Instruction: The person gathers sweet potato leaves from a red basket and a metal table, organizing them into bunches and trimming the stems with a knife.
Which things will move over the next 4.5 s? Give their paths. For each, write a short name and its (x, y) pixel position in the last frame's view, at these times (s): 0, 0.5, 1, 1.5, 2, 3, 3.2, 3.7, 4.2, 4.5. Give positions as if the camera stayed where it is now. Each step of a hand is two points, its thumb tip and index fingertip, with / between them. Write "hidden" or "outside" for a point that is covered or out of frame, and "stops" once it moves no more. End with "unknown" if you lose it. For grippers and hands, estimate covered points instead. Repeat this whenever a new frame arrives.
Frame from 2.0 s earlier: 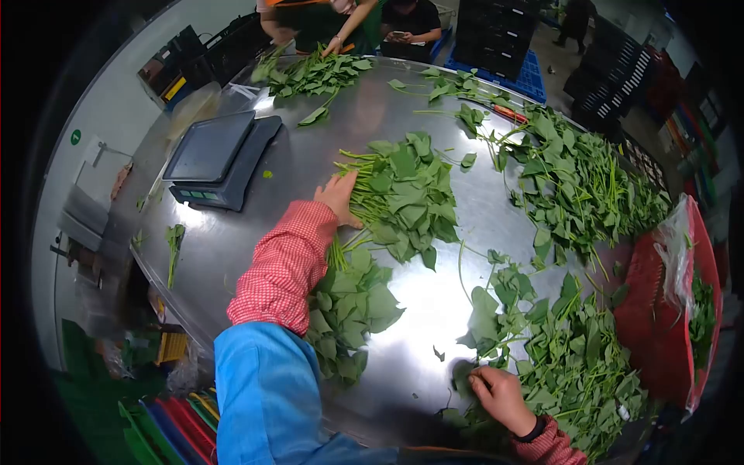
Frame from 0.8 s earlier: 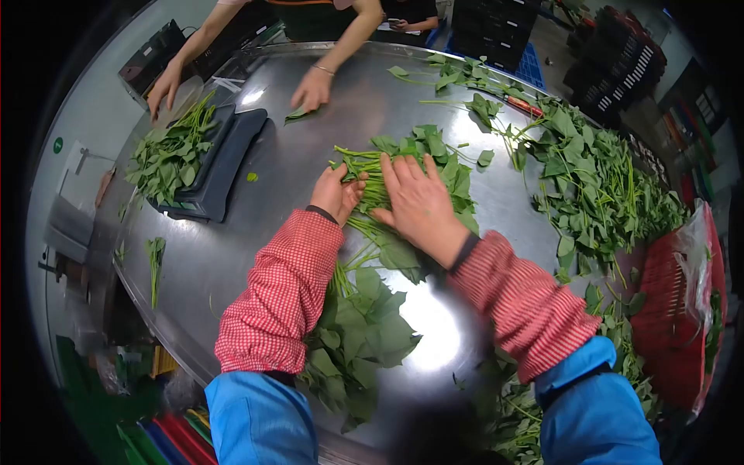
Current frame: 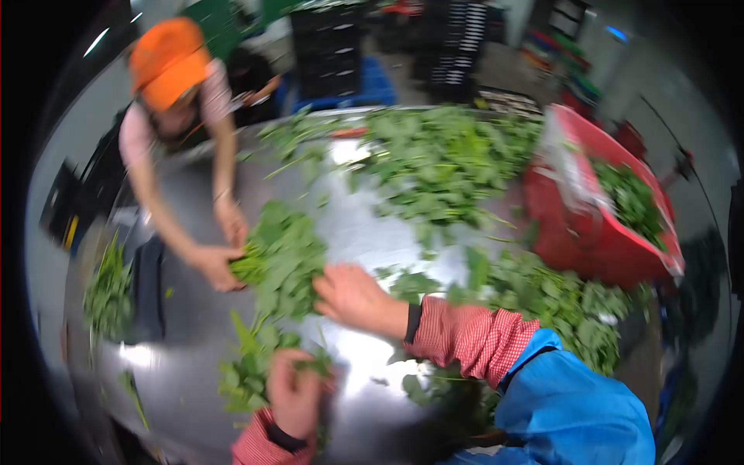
red plastic basket with liner: (602, 200) (602, 200) (597, 210) (600, 209) (599, 209) (604, 208) (603, 212) (605, 221) stops
small white-handled knife: hidden (607, 314) (607, 314) (607, 314) (607, 314) (607, 314) (607, 314) (607, 314) (597, 316) (622, 324)
bunch of sweet potato leaves: hidden (626, 210) (626, 210) (628, 212) (627, 205) (637, 204) (646, 182) (607, 262) (550, 366) (545, 379)
left hand: (316, 365)/(307, 356) (574, 345)/(587, 322) (649, 255)/(656, 232) (635, 250)/(647, 233) (633, 251)/(644, 232) (636, 250)/(647, 233) (639, 252)/(648, 234) (661, 289)/(678, 274) (601, 333)/(593, 317) (586, 348)/(579, 335)
right hand: (325, 307)/(329, 289) (593, 316)/(593, 309) (674, 223)/(675, 219) (654, 256)/(650, 239) (659, 237)/(655, 228) (665, 220)/(658, 220) (678, 204)/(673, 208) (668, 301)/(655, 287) (605, 319)/(606, 313) (622, 331)/(620, 323)

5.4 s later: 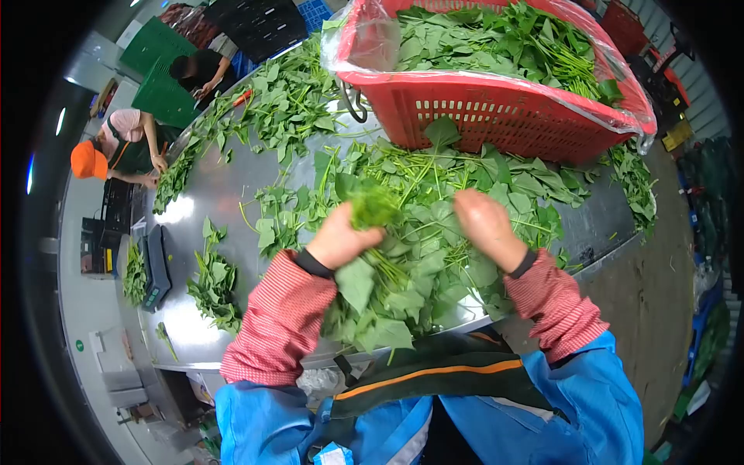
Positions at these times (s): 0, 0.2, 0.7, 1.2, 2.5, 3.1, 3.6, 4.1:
small white-handled knife: (465, 197) (462, 194) (503, 228) stops
bunch of sweet potato leaves: (384, 273) (373, 261) (377, 251) (380, 242) (315, 245) (334, 252) (333, 262) (292, 279)
few leafy sprigs: hidden hidden hidden hidden hidden hidden (449, 182) (423, 244)
left hand: (381, 233)/(387, 209) (345, 212)/(347, 186) (349, 178)/(357, 178) (403, 286)/(372, 233) (307, 282)/(275, 236) (299, 289)/(294, 240) (322, 292)/(295, 247) (291, 296)/(287, 269)
right hand: (461, 209)/(464, 206) (455, 207)/(465, 182) (381, 266)/(372, 247) (388, 254)/(378, 244) (411, 208)/(416, 202) (395, 233)/(413, 204) (460, 174)/(453, 178) (446, 224)/(452, 212)

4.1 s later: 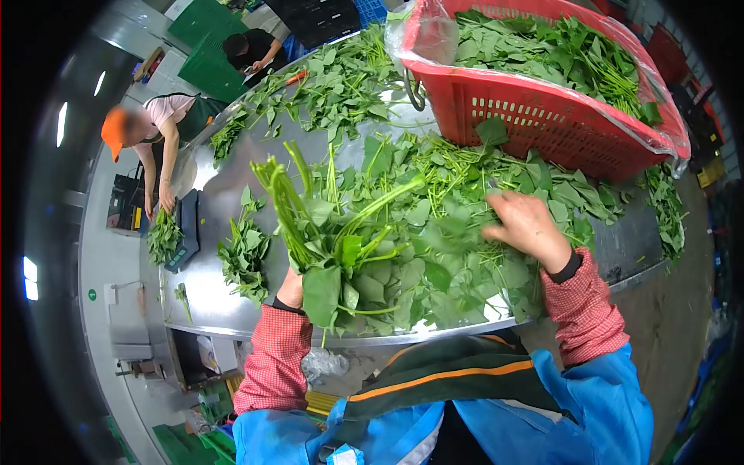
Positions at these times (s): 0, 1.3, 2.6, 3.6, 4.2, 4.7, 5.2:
bunch of sweet potato leaves: (331, 250) (331, 260) hidden (338, 263) (358, 264) (370, 274) (350, 258)
few leafy sprigs: (465, 232) (498, 137) (463, 239) (484, 253) (432, 267) (484, 195) (464, 273)
left hand: (328, 266)/(328, 239) (330, 278)/(337, 263) unknown
right hand: (490, 217)/(496, 206) (531, 157)/(524, 133) (462, 185)/(452, 188) (477, 152)/(466, 180) (382, 242)/(388, 230) (436, 171)/(436, 161) (414, 220)/(408, 206)

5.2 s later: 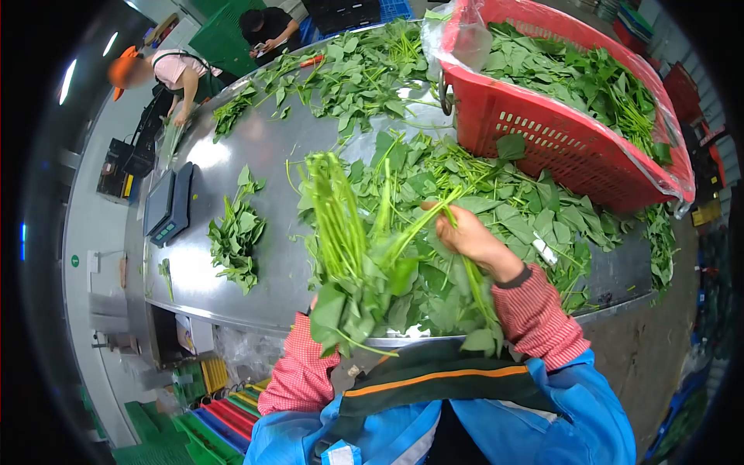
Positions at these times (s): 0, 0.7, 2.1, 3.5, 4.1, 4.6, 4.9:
bunch of sweet potato leaves: (355, 256) (417, 265) (376, 235) (375, 258) (381, 250) (364, 240) (351, 239)
left hand: (356, 276)/(364, 254) (384, 285)/(400, 269) (367, 244)/(409, 255) (412, 290)/(428, 284) (419, 287)/(428, 276) (395, 280)/(402, 270) (390, 279)/(398, 268)
right hand: (433, 227)/(423, 210) (418, 175)/(416, 172) (391, 316)/(381, 291) (431, 271)/(429, 270) (441, 273)/(451, 267) (430, 265)/(445, 262) (448, 236)/(465, 237)

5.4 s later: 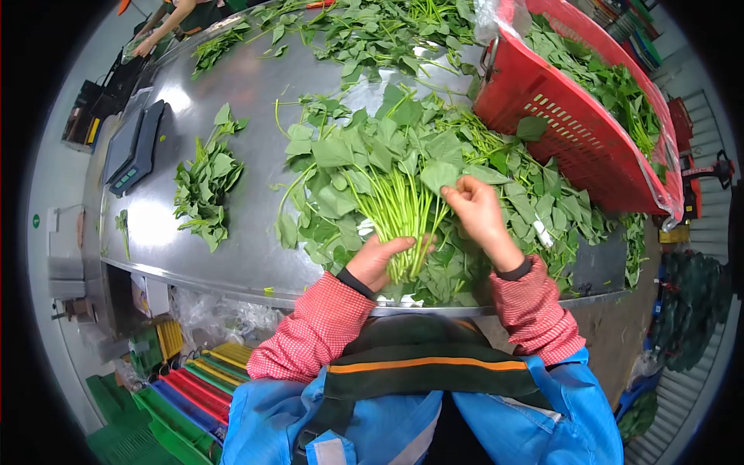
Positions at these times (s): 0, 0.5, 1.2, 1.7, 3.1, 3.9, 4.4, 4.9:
bunch of sweet potato leaves: (389, 192) (376, 193) (386, 161) (339, 171) (257, 96) stops
bunch of sweet potato leaves: hidden hidden hidden hidden (676, 109) (642, 106) (672, 77) (638, 99)
left hand: (414, 238)/(422, 226) (414, 249)/(421, 241) (384, 231)/(392, 227) (240, 203)/(251, 193) (441, 166)/(441, 148) (543, 199)/(542, 189) (532, 197)/(530, 189) (525, 204)/(524, 196)
right hand: (447, 189)/(459, 202) (396, 206)/(405, 205) (420, 290)/(411, 250) (295, 189)/(251, 164) (616, 107)/(626, 98) (643, 138)/(647, 134) (660, 111)/(659, 107) (639, 133)/(646, 135)

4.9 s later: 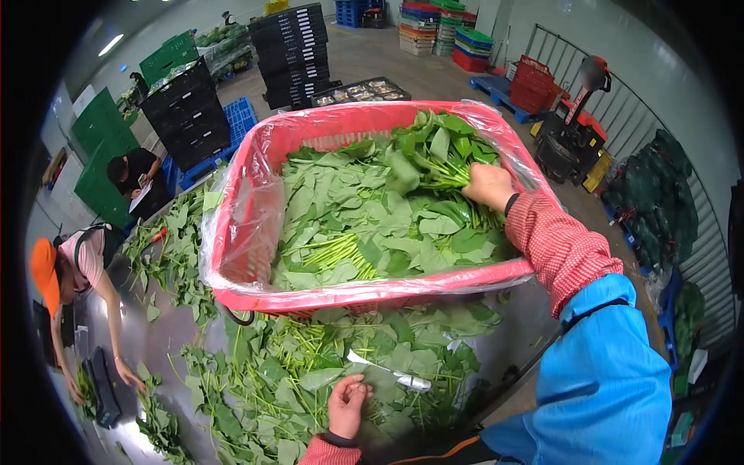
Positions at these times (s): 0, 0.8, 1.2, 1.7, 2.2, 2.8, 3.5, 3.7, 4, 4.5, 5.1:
small white-handled knife: (398, 374) (398, 374) (398, 374) (398, 374) (398, 374) (398, 374) (398, 374) (398, 374) (398, 374) (383, 368) hidden
bunch of sweet potato leaves: (436, 157) (451, 167) (450, 165) (468, 162) (464, 137) (465, 112) (528, 63) (288, 296) (274, 451) outside outside
left hand: (362, 387)/(361, 378) (358, 391)/(356, 382) (360, 394)/(359, 385) (370, 402)/(369, 395) (367, 398)/(366, 391) (393, 390)/(392, 370) (398, 406)/(388, 382) (372, 434)/(369, 437) (325, 452)/(335, 431) (290, 443)/(287, 422) (315, 452)/(319, 430)
right hand: (467, 189)/(478, 178) (477, 206)/(486, 198) (483, 196)/(486, 187) (483, 197)/(485, 190) (481, 175)/(489, 174) (505, 152)/(504, 148) (534, 123)/(516, 128) (385, 352)/(368, 350) outside/(330, 461) (403, 380)/(407, 373) (347, 437)/(341, 427)

